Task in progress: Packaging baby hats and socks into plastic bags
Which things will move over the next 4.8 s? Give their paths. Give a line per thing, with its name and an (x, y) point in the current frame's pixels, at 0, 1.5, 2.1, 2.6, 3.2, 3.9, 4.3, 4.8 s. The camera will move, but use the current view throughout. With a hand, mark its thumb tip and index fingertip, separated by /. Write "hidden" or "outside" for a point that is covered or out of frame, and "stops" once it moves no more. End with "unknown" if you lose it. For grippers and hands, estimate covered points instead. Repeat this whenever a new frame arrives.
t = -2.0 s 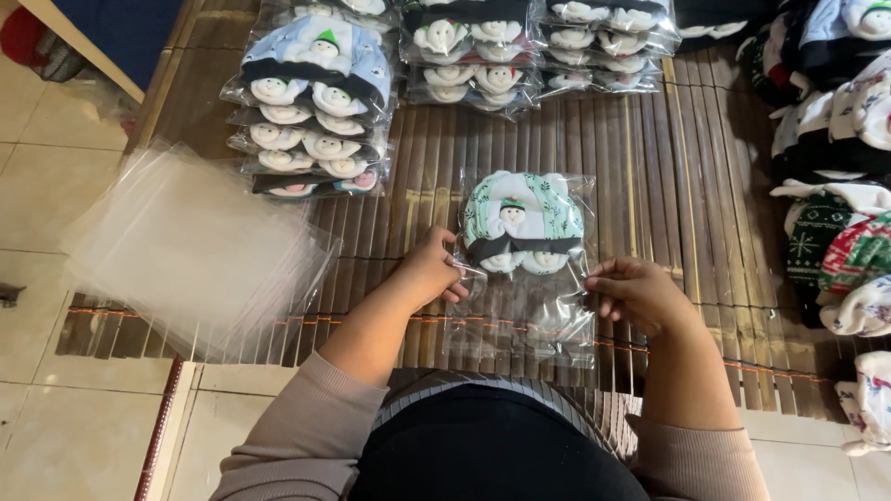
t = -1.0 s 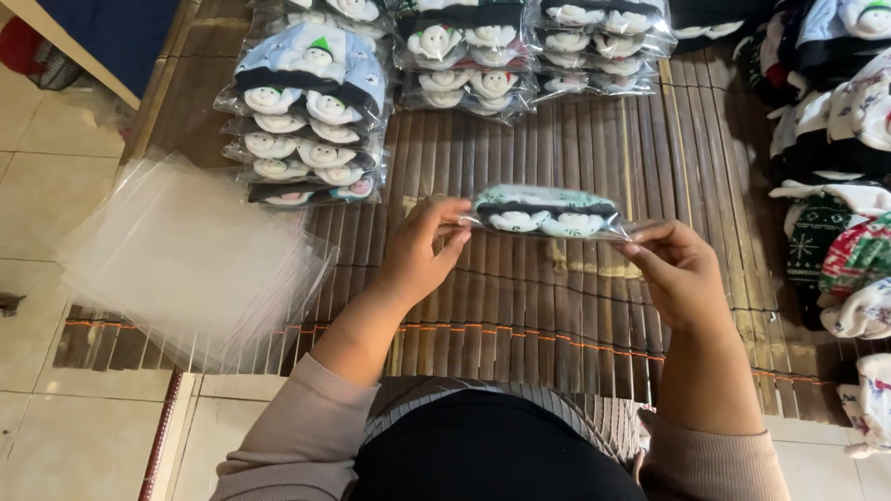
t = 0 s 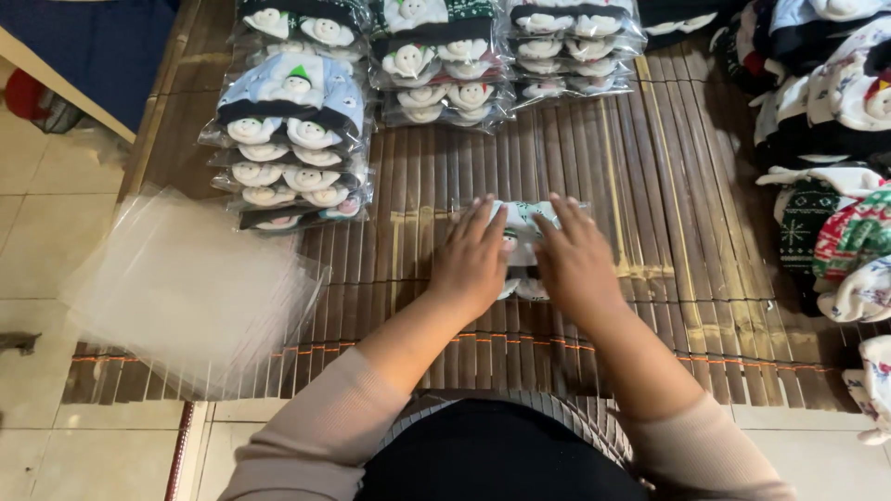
mint green baby hat set in clear bag: (522, 248) (511, 244) (510, 246) (510, 247) (505, 247) (508, 258) (509, 264) (598, 54)
left hand: (502, 244)/(501, 208) (518, 235)/(498, 196) (515, 239)/(494, 199) (520, 246)/(495, 201) (507, 237)/(496, 197) (469, 263)/(444, 249) (465, 253)/(451, 229) (465, 273)/(455, 231)
right hand: (538, 243)/(536, 214) (519, 234)/(521, 198) (518, 241)/(517, 199) (526, 247)/(516, 200) (511, 259)/(509, 219) (506, 313)/(495, 267) (525, 310)/(502, 267) (620, 87)/(612, 32)

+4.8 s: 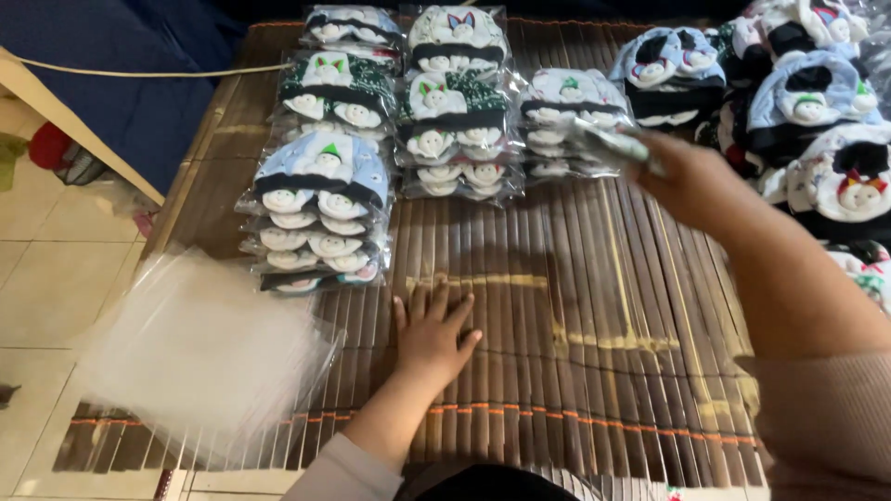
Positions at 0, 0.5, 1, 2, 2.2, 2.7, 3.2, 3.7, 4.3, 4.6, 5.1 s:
mint green baby hat set in clear bag: (607, 143) (553, 90) (565, 107) stops
light blue baby hat with ears: (671, 64) (671, 64) (663, 66) (671, 76) (666, 76) (682, 103) (680, 127) (681, 131) (691, 191) (683, 251) (681, 270)
light blue baby sock with bunny face: (695, 52) (695, 52) (690, 54) (694, 65) (694, 69) (719, 102) (726, 125) (725, 134) (748, 201) (745, 272) (744, 295)
light blue baby sock with bunny face: (651, 61) (651, 61) (651, 61) (648, 80) (650, 94) (674, 126) (688, 152) (681, 160) (698, 226) (691, 293) (685, 318)
stack of unbagged baby hats and socks: (674, 90) (674, 90) (665, 92) (675, 95) (669, 97) (685, 126) (680, 152) (680, 156) (692, 213) (689, 273) (684, 292)
left hand: (477, 334)/(469, 292) (477, 337)/(470, 297) (474, 338)/(467, 297) (471, 339)/(467, 300) (471, 339)/(468, 301) (472, 338)/(468, 300) (471, 337)/(472, 296) (607, 212)/(627, 199) (604, 204)/(612, 191) (622, 189)/(634, 177) (590, 216)/(630, 205)
right hand: (631, 176)/(623, 130) (566, 140)/(550, 89) (702, 73)/(709, 69) (674, 83)/(712, 119) (672, 93)/(706, 110) (695, 123)/(717, 139) (702, 144)/(722, 156) (696, 153)/(729, 166) (720, 217)/(760, 227) (712, 284)/(751, 293) (711, 312)/(749, 327)

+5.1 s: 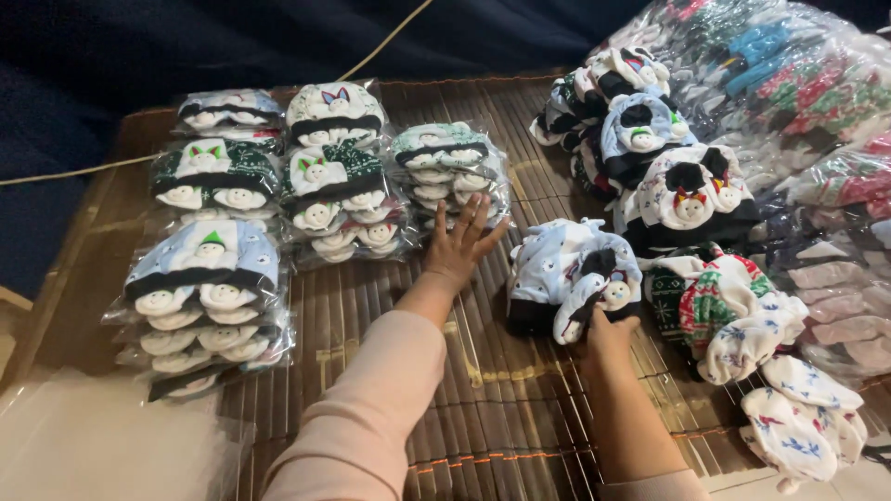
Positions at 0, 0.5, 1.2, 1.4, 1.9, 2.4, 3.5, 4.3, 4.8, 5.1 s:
light blue baby hat with ears: (568, 269) (565, 258) (560, 261) (561, 261) (435, 310) (409, 359) (414, 366) (404, 362) (432, 346) (423, 355)
light blue baby sock with bunny face: (618, 281) (602, 262) (597, 255) (586, 255) (463, 299) (431, 357) (531, 368) (463, 379) (471, 385) (471, 385)
light blue baby sock with bunny face: (576, 310) (530, 307) (528, 305) (530, 299) (402, 359) (377, 413) (293, 405) (293, 405) (293, 403) (305, 383)
left hand: (479, 234)/(507, 220) (529, 340)/(510, 282) (531, 291)/(508, 265) (529, 285)/(510, 260) (403, 339)/(381, 317) (377, 404)/(363, 378) (400, 379)/(395, 375) (407, 376)/(410, 375) (447, 386)/(437, 367) (436, 389)/(424, 374)
right hand: (596, 301)/(629, 308) (581, 290)/(619, 305) (610, 274)/(628, 278) (606, 274)/(621, 269) (488, 327)/(501, 316) (422, 395)/(431, 349) (538, 380)/(539, 349) (434, 411)/(428, 378) (335, 431)/(286, 414) (331, 409)/(297, 395)

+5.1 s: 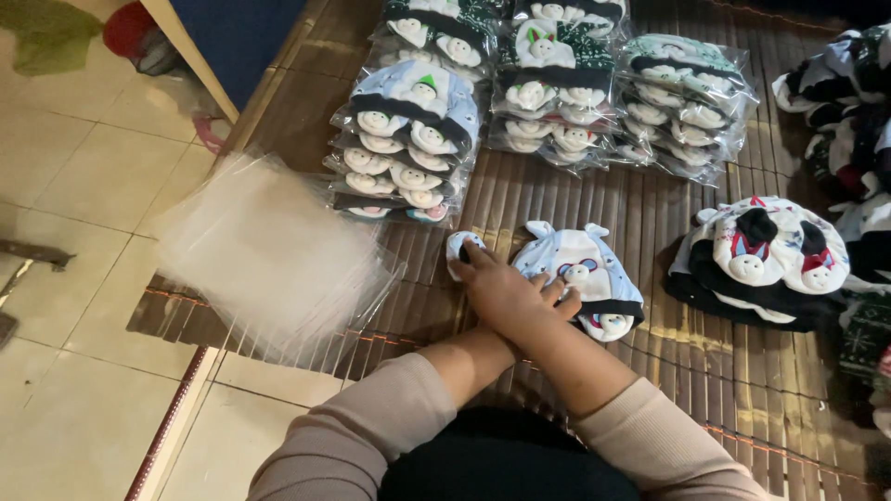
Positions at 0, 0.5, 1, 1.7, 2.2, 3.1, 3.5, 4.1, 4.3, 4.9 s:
light blue baby sock with bunny face: (607, 324) (607, 324) (607, 324) (607, 324) (607, 324) (617, 314) (633, 335) stops
light blue baby sock with bunny face: (465, 253) (639, 273) (554, 280) (543, 298) (536, 309) (564, 312) (551, 324) stops
left hand: (578, 309)/(573, 291) (535, 293)/(541, 285) (540, 260)/(535, 254) (542, 273)/(557, 264) (524, 278)/(541, 269) (547, 296)/(555, 290) (538, 287)/(537, 292) (526, 272)/(546, 261) (538, 237)/(534, 221) (544, 247)/(551, 223)
right hand: (478, 286)/(452, 262) (650, 300)/(651, 255) (544, 319)/(544, 275) (511, 325)/(536, 300) (539, 336)/(540, 301) (604, 322)/(596, 304) (621, 315)/(625, 300) (598, 306)/(596, 292) (551, 316)/(549, 283) (568, 318)/(575, 279)

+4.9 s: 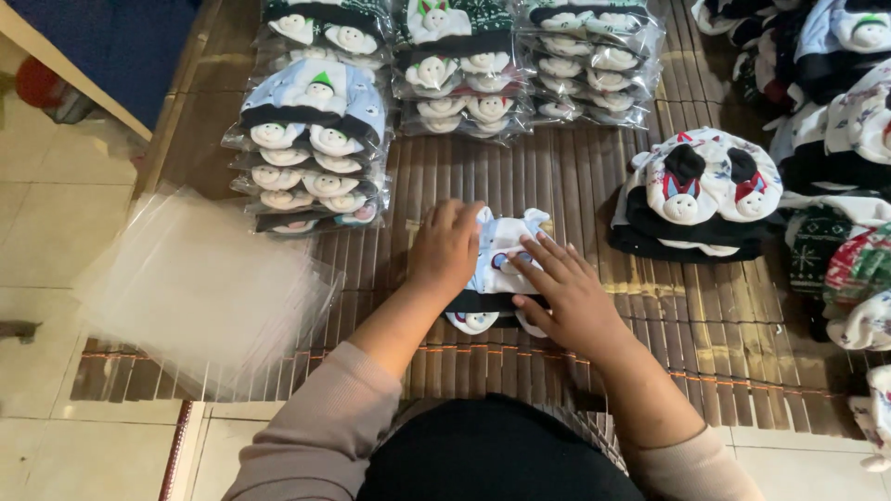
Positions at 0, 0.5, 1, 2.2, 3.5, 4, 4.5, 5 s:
light blue baby hat with ears: (507, 262) (508, 258) (507, 258) (497, 254) (626, 243) (664, 267) (622, 303) (574, 333)
clear plastic bag: hidden hidden hidden hidden (484, 273) (476, 239) (474, 223) (481, 225)
left hand: (478, 231)/(479, 206) (497, 284)/(493, 235) (467, 262)/(436, 262) (451, 322)/(458, 279) (531, 359)/(533, 323) (510, 314)/(514, 295) (491, 292)/(494, 271) (499, 298)/(520, 258)
right hand: (512, 300)/(511, 259) (525, 290)/(524, 247) (542, 277)/(571, 280) (502, 308)/(499, 264) (636, 285)/(660, 251) (674, 307)/(704, 270) (649, 341)/(668, 298) (606, 360)/(604, 313)

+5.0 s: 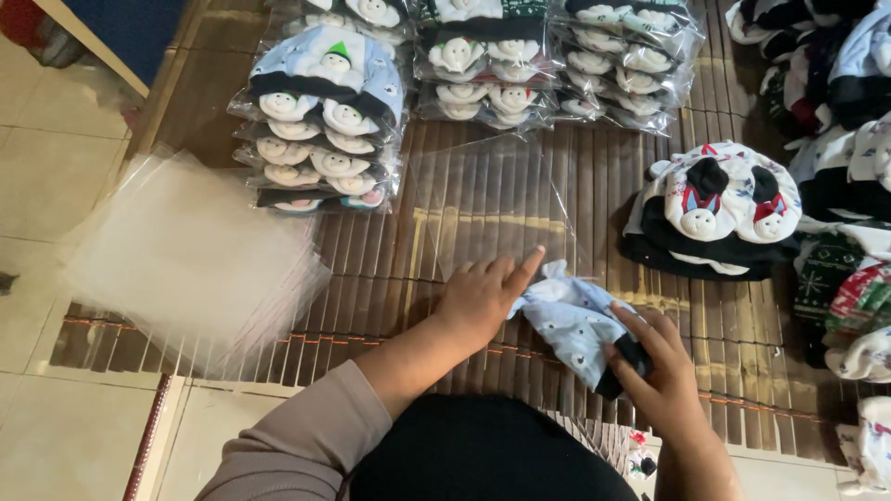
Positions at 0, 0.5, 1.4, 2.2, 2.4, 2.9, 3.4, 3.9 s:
light blue baby hat with ears: (581, 328) (573, 308) (556, 287) (544, 272) (537, 261) (542, 256) stops
clear plastic bag: (498, 212) (501, 214) (495, 228) (516, 232) (516, 230) (527, 234) stops
left hand: (508, 287)/(536, 249) (520, 284)/(528, 266) (553, 314)/(565, 293) (556, 304)/(569, 275) (572, 327)/(589, 299) (566, 314)/(581, 285) (566, 315)/(581, 282) (566, 311)/(574, 279)
right hand: (609, 358)/(614, 312) (586, 338)/(616, 307) (574, 329)/(617, 317) (567, 342)/(601, 308) (566, 329)/(598, 318) (555, 337)/(562, 308) (557, 341)/(567, 310) (545, 341)/(549, 315)

